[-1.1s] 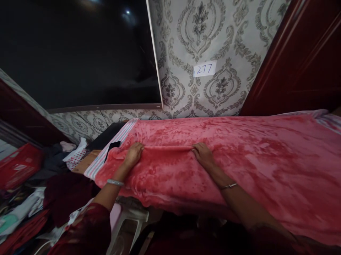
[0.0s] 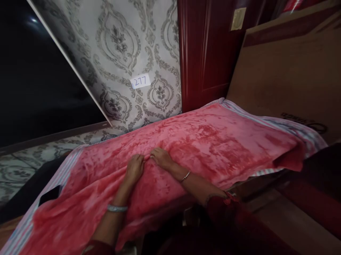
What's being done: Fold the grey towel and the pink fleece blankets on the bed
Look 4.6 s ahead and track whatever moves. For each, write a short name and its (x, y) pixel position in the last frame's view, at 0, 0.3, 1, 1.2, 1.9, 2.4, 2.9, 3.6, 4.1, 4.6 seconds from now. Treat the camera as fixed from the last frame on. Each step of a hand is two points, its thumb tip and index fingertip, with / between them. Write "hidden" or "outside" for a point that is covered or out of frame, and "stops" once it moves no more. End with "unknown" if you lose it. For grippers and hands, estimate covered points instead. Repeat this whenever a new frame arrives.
pink fleece blanket: (160, 166) (160, 167) (164, 163) (164, 163) (175, 163) (181, 162) (179, 168) (182, 177) (176, 136) (177, 163)
left hand: (144, 161)/(145, 160) (138, 160)/(140, 161) (137, 158)/(139, 159) (137, 158)/(139, 160) (142, 165)/(141, 166) (92, 197)/(97, 194) (63, 199)/(70, 194) outside/(1, 188) unknown
right hand: (149, 157)/(148, 156) (163, 149)/(161, 147) (184, 146)/(181, 145) (186, 143)/(183, 145) (186, 147)/(188, 148) (187, 148)/(191, 150) (191, 141)/(193, 144) (217, 117)/(218, 121) unknown

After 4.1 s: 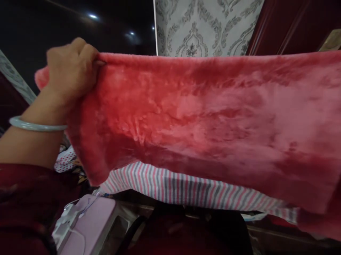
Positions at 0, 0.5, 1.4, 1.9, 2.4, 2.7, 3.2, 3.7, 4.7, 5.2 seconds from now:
pink fleece blanket: (224, 124) (205, 157) (203, 155) (202, 146) (203, 146) (203, 147) (202, 143) (203, 145) (205, 146) (208, 148)
left hand: (104, 59)/(95, 59) (143, 118)/(142, 118) (143, 131)/(143, 127) (129, 150)/(129, 148) (125, 156)/(127, 157) (123, 156)/(124, 156) (124, 150)/(124, 155) (128, 159)/(126, 162) (124, 154)/(122, 156) (125, 158)/(122, 160)

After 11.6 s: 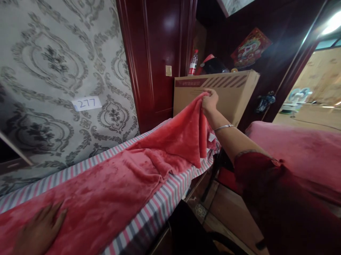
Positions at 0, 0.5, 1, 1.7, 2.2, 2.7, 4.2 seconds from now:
pink fleece blanket: (136, 174) (128, 181) (99, 206) (102, 201) (94, 208) (85, 217) (91, 216)
right hand: (201, 97)/(201, 91) (165, 115)/(163, 101) (175, 174)/(170, 171) (189, 181)/(189, 175) (191, 174)/(189, 176) (178, 194)/(176, 195) (180, 196)/(179, 176)

